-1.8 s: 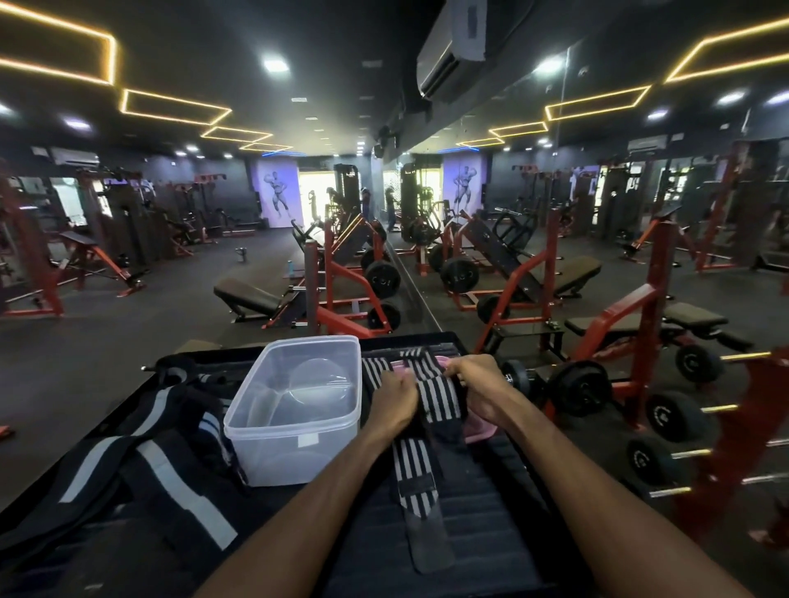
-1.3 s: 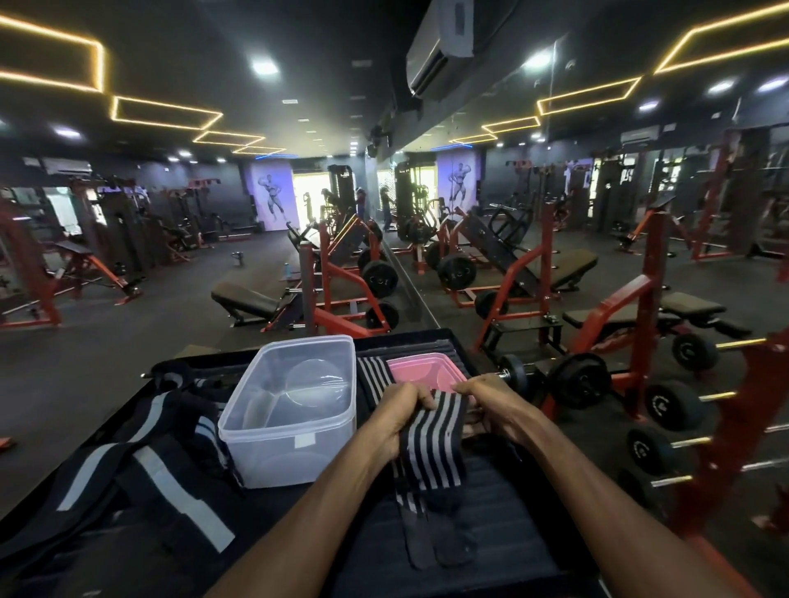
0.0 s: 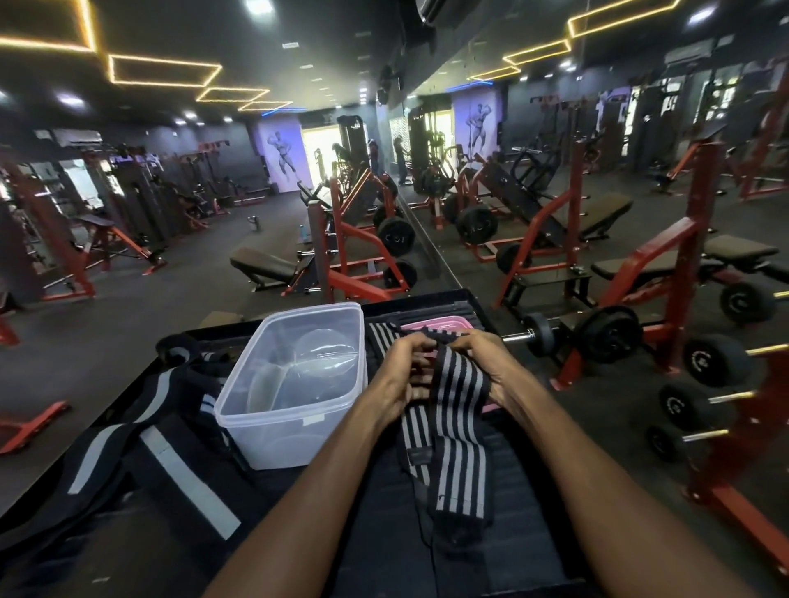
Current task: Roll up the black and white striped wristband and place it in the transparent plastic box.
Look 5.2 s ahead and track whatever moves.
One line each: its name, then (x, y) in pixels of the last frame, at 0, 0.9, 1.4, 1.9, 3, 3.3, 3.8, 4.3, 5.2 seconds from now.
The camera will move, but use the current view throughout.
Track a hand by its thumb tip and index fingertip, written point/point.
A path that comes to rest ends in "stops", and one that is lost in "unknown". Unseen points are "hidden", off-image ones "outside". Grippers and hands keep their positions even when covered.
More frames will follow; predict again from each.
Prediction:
left hand: (436, 343)/(445, 355) (435, 346)/(434, 348) (423, 340)/(422, 341) (424, 349)/(423, 340) (427, 345)/(423, 341) (431, 347)/(429, 344) (434, 350)/(428, 348) (431, 344)/(426, 337) (431, 344)/(421, 332)
right hand: (449, 354)/(443, 342) (449, 355)/(448, 348) (433, 346)/(428, 339) stops

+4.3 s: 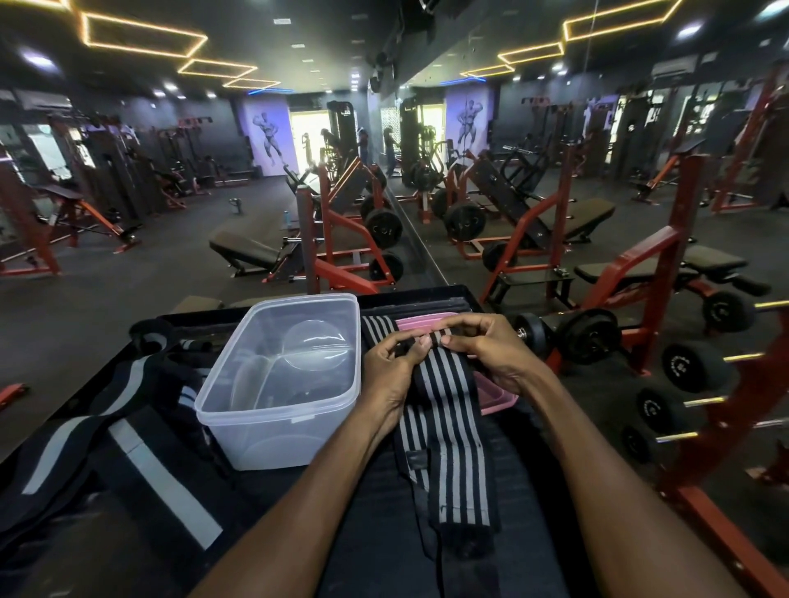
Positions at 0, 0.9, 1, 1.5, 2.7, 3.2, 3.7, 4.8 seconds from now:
black and white striped wristband: (454, 425) (451, 424) (450, 423) (459, 419) (460, 407) (451, 397) (442, 382) (432, 348)

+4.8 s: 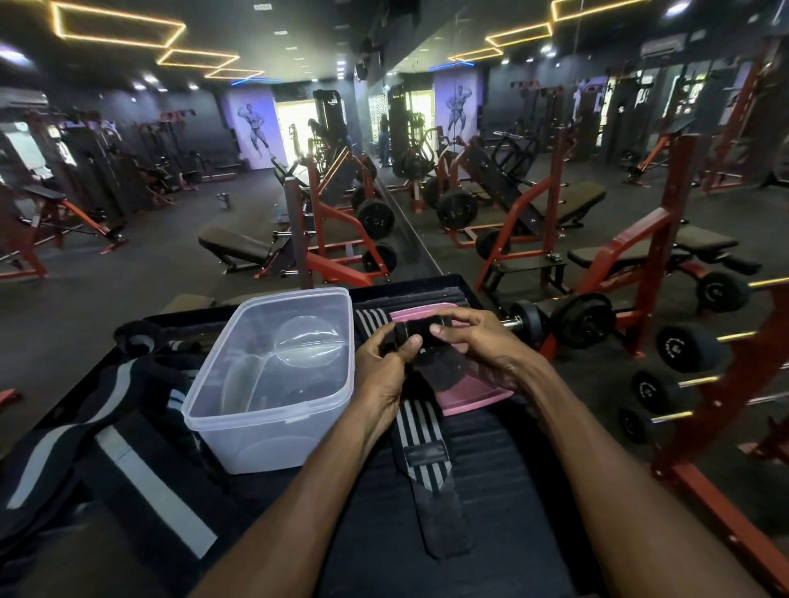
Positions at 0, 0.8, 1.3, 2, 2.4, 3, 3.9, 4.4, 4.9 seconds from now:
black and white striped wristband: (428, 342) (425, 343) (414, 337) (419, 337) (424, 341) (450, 324) hidden hidden hidden
black and white striped wristband: (418, 423) (418, 423) (418, 423) (418, 423) (418, 423) (418, 425) (432, 388) (441, 379) (443, 386)
left hand: (421, 343)/(415, 325) (425, 340)/(418, 320) (425, 340)/(417, 322) (424, 338)/(411, 315) (425, 347)/(415, 320) (420, 357)/(404, 335) (415, 343)/(421, 326) (419, 328)/(423, 337) (436, 349)/(443, 339)
right hand: (429, 336)/(423, 323) (433, 340)/(425, 324) (426, 334)/(420, 329) (431, 357)/(421, 338) (429, 368)/(420, 350) (450, 335)/(456, 334) (445, 326)/(447, 345) (444, 355)/(419, 329) (439, 318)/(439, 307)

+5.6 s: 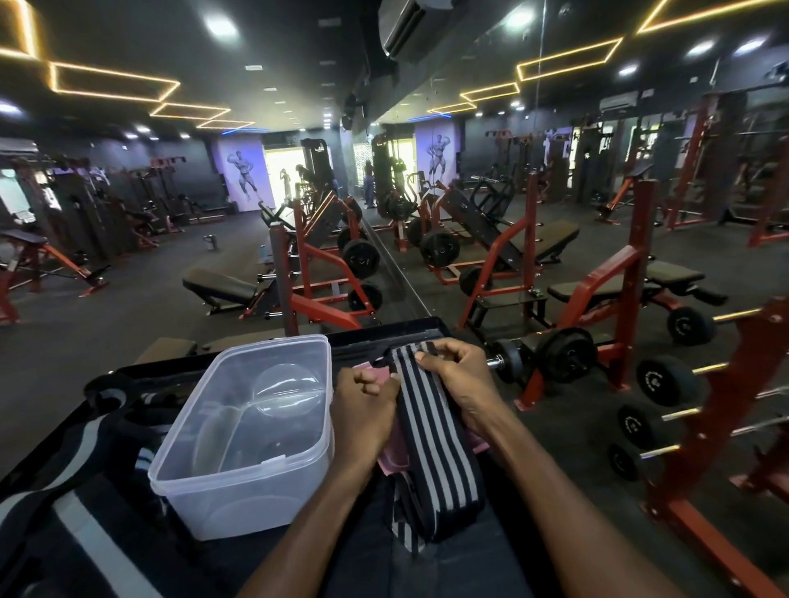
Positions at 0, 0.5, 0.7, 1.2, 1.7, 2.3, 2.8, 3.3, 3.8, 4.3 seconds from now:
black and white striped wristband: (436, 444) (412, 469) (395, 469) (404, 492) stops
left hand: (390, 372)/(380, 376) (383, 371)/(385, 354) (390, 372)/(388, 357) (419, 394)/(437, 404) (396, 374)/(406, 383) (399, 374)/(399, 374) (392, 381)/(394, 379) (394, 377)/(394, 369) stops
right hand: (416, 359)/(415, 354) (402, 361)/(400, 349) (404, 360)/(401, 359) (416, 359)/(417, 359) (411, 370)/(406, 373) (408, 378)/(404, 373) (406, 381)/(405, 373) (410, 379)/(405, 371) (411, 383)/(408, 372) (407, 375)/(409, 373)

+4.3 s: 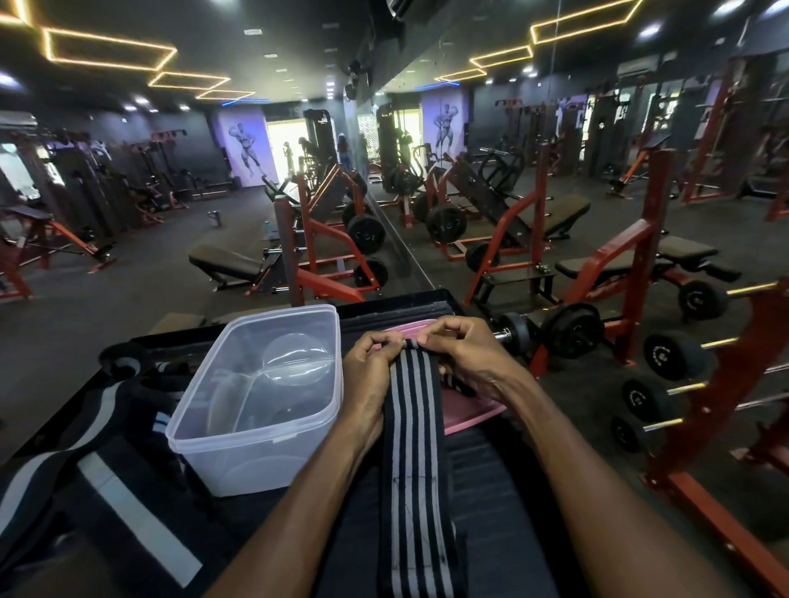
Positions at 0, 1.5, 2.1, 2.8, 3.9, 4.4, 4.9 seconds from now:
black and white striped wristband: (415, 456) (423, 448) (437, 433) (431, 419) (431, 413) (426, 409) (423, 411)
left hand: (401, 342)/(406, 341) (408, 342)/(411, 345) (406, 340)/(406, 340) (391, 341)/(401, 340) (385, 339)/(409, 339) (396, 333)/(401, 322) (396, 326)/(406, 336)

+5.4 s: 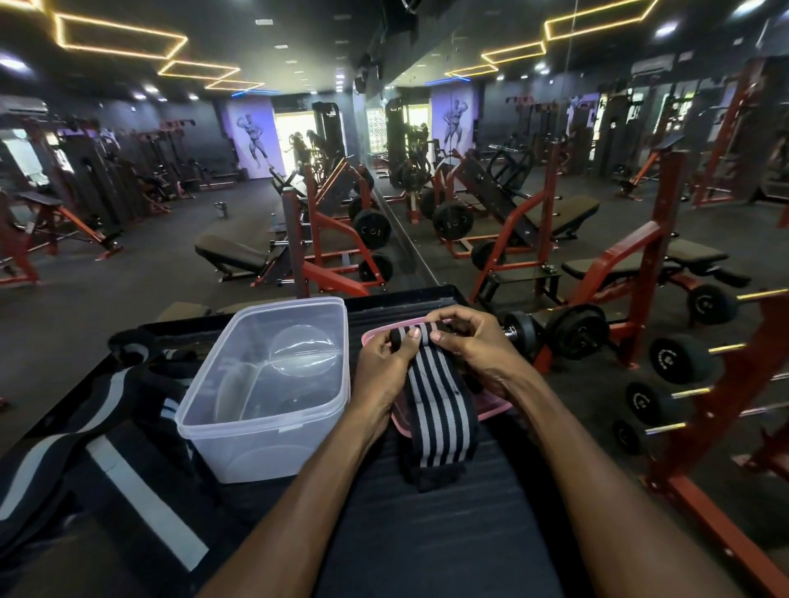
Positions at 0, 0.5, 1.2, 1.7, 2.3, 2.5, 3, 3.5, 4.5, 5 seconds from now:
black and white striped wristband: (436, 401) (435, 392) (429, 392) (424, 391) (430, 387) (430, 381) (427, 378) (420, 361) (416, 343) (419, 336)
left hand: (415, 335)/(417, 329) (414, 329)/(415, 327) (408, 337)/(412, 332) (399, 333)/(402, 327) (390, 312)/(413, 326) (402, 326)/(420, 326) (413, 337)/(415, 329) (412, 338)/(416, 330) (413, 333)/(416, 329) (418, 335)/(411, 320)
right hand: (429, 335)/(425, 322) (429, 335)/(421, 327) (424, 334)/(422, 333) (434, 322)/(433, 324) (427, 344)/(418, 321) (426, 337)/(418, 322) (427, 344)/(420, 326) (425, 345)/(418, 327) (428, 354)/(420, 322) (428, 342)/(420, 330)

